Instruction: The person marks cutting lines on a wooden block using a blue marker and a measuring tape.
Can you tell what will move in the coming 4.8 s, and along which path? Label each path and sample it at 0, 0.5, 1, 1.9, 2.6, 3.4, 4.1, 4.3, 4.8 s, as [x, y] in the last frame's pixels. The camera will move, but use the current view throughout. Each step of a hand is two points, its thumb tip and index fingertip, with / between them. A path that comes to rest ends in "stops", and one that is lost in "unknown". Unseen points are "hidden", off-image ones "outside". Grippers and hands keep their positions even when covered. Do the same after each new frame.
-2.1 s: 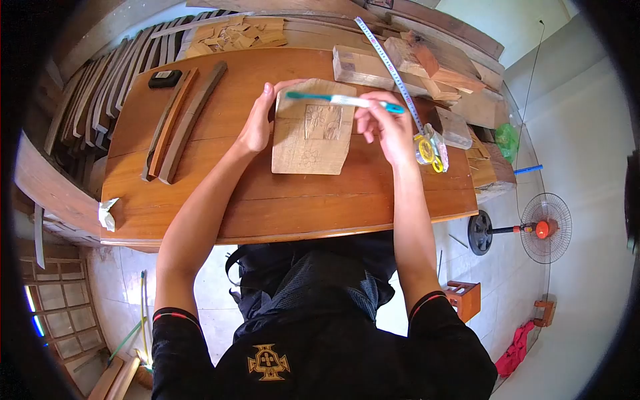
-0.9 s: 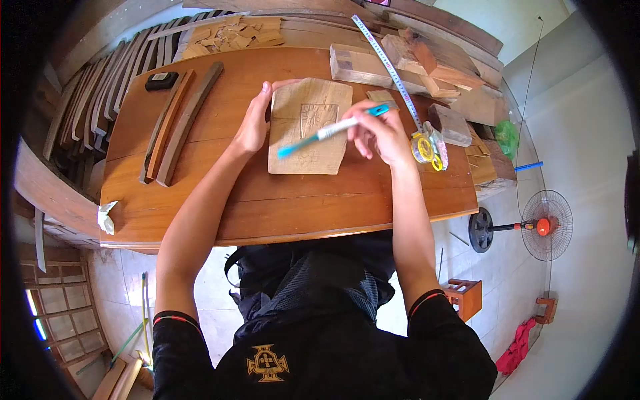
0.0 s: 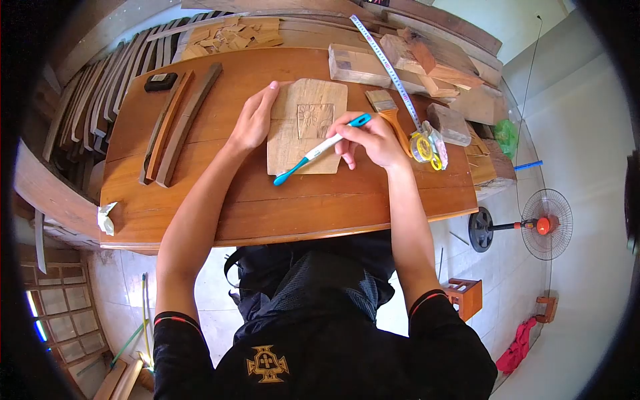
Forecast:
teal and white toothbrush: [322, 148] [326, 131] [320, 140] [324, 147] [340, 119] [339, 136] [344, 126] [333, 144] [344, 121]
right hand: [346, 122]/[336, 131] [348, 123]/[336, 127] [344, 125]/[333, 132] [346, 126]/[336, 133] [362, 115]/[350, 121] [360, 117]/[351, 124] [366, 111]/[356, 119] [356, 119]/[349, 129] [369, 110]/[359, 120]

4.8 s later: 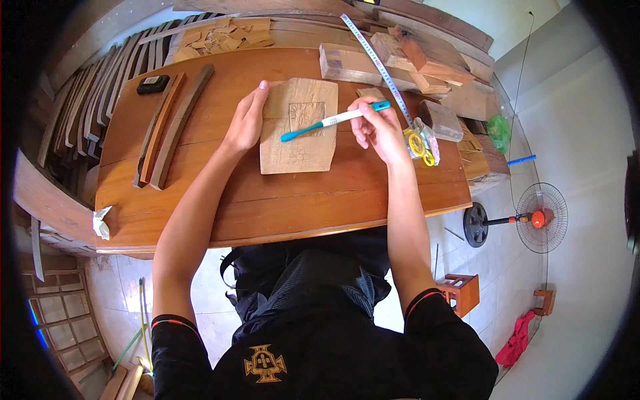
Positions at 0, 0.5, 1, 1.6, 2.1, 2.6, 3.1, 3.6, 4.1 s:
teal and white toothbrush: [336, 119] [342, 120] [341, 135] [338, 138] [340, 124] [344, 127] [341, 136] [338, 123] [344, 117]

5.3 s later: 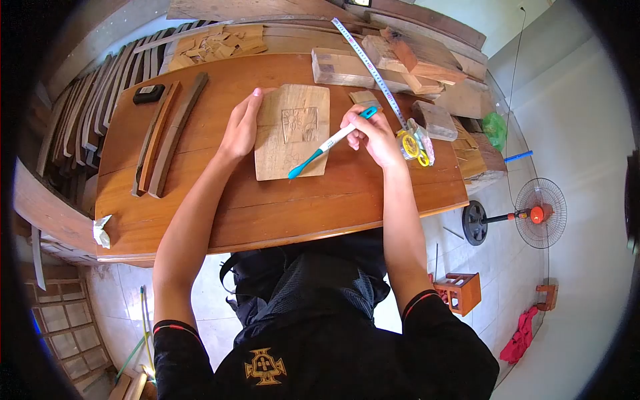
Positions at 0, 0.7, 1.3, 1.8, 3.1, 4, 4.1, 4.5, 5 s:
teal and white toothbrush: [334, 140] [333, 139] [340, 137] [342, 140] [346, 119] [345, 120] [343, 134] [344, 137] [337, 140]
right hand: [354, 112]/[346, 122] [352, 112]/[346, 123] [358, 109]/[352, 120] [362, 108]/[356, 119] [371, 103]/[364, 116] [368, 107]/[362, 116] [364, 109]/[359, 118] [362, 111]/[356, 121] [357, 116]/[353, 125]

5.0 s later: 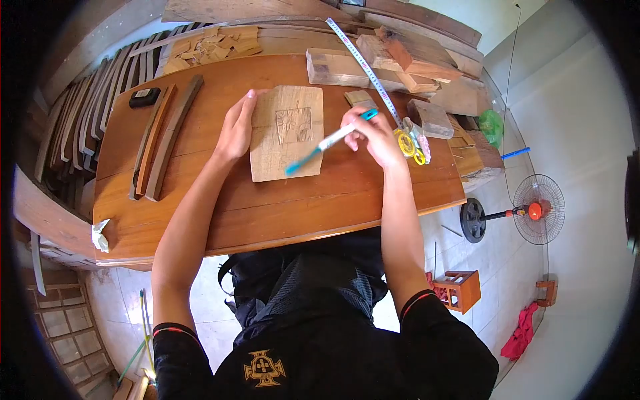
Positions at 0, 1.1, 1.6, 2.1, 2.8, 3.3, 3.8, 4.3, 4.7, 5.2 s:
teal and white toothbrush: [332, 140] [342, 137] [348, 125] [347, 135] [350, 133] [351, 125] [351, 135] [350, 141] [358, 120] [354, 128]
right hand: [352, 115]/[348, 125] [361, 110]/[357, 120] [370, 108]/[366, 116] [367, 111]/[364, 118] [370, 109]/[366, 119] [374, 106]/[369, 117] [373, 108]/[368, 118] [369, 110]/[365, 120] [384, 101]/[376, 110] [376, 104]/[372, 114]

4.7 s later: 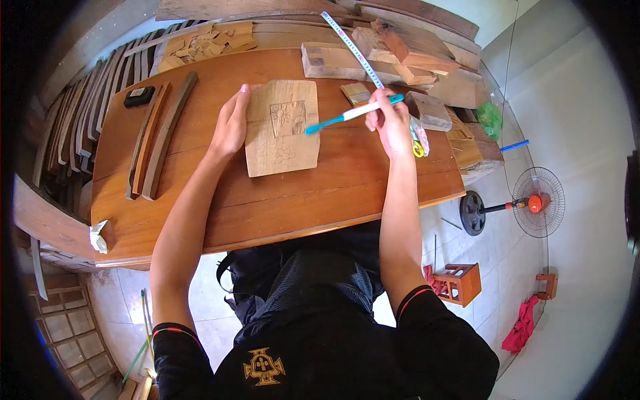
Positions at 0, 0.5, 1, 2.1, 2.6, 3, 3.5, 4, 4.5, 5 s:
teal and white toothbrush: [355, 112] [350, 121] [329, 112] [304, 118] [309, 109] [310, 96] [303, 103] [304, 92] [304, 103] [302, 111]
right hand: [380, 93]/[373, 102] [373, 96]/[368, 106] [357, 100]/[349, 106] [322, 86]/[317, 98] [333, 82]/[320, 88] [338, 78]/[326, 85] [328, 81]/[321, 92] [329, 77]/[328, 64] [336, 77]/[325, 80] [325, 85]/[316, 93]

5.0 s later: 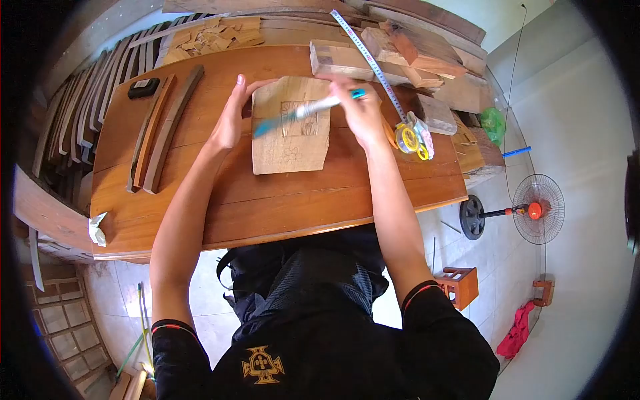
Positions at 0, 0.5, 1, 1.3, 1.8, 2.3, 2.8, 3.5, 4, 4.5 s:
teal and white toothbrush: [310, 109] [337, 89] [309, 100] [328, 82] [329, 102] [328, 105] [329, 127] [332, 104] [328, 110] [316, 111]
left hand: [242, 76]/[279, 81] [245, 74]/[279, 82] [256, 79]/[279, 84] [258, 81]/[277, 85] [251, 81]/[272, 84] [253, 81]/[274, 85] [254, 81]/[271, 77] [253, 83]/[276, 94] [259, 85]/[278, 91] [250, 84]/[273, 95]
right hand: [335, 84]/[325, 92] [360, 77]/[352, 70] [340, 83]/[328, 91] [357, 79]/[342, 84] [359, 78]/[343, 95] [357, 80]/[339, 96] [344, 92]/[338, 110] [360, 82]/[350, 96] [355, 86]/[343, 101] [341, 91]/[337, 109]

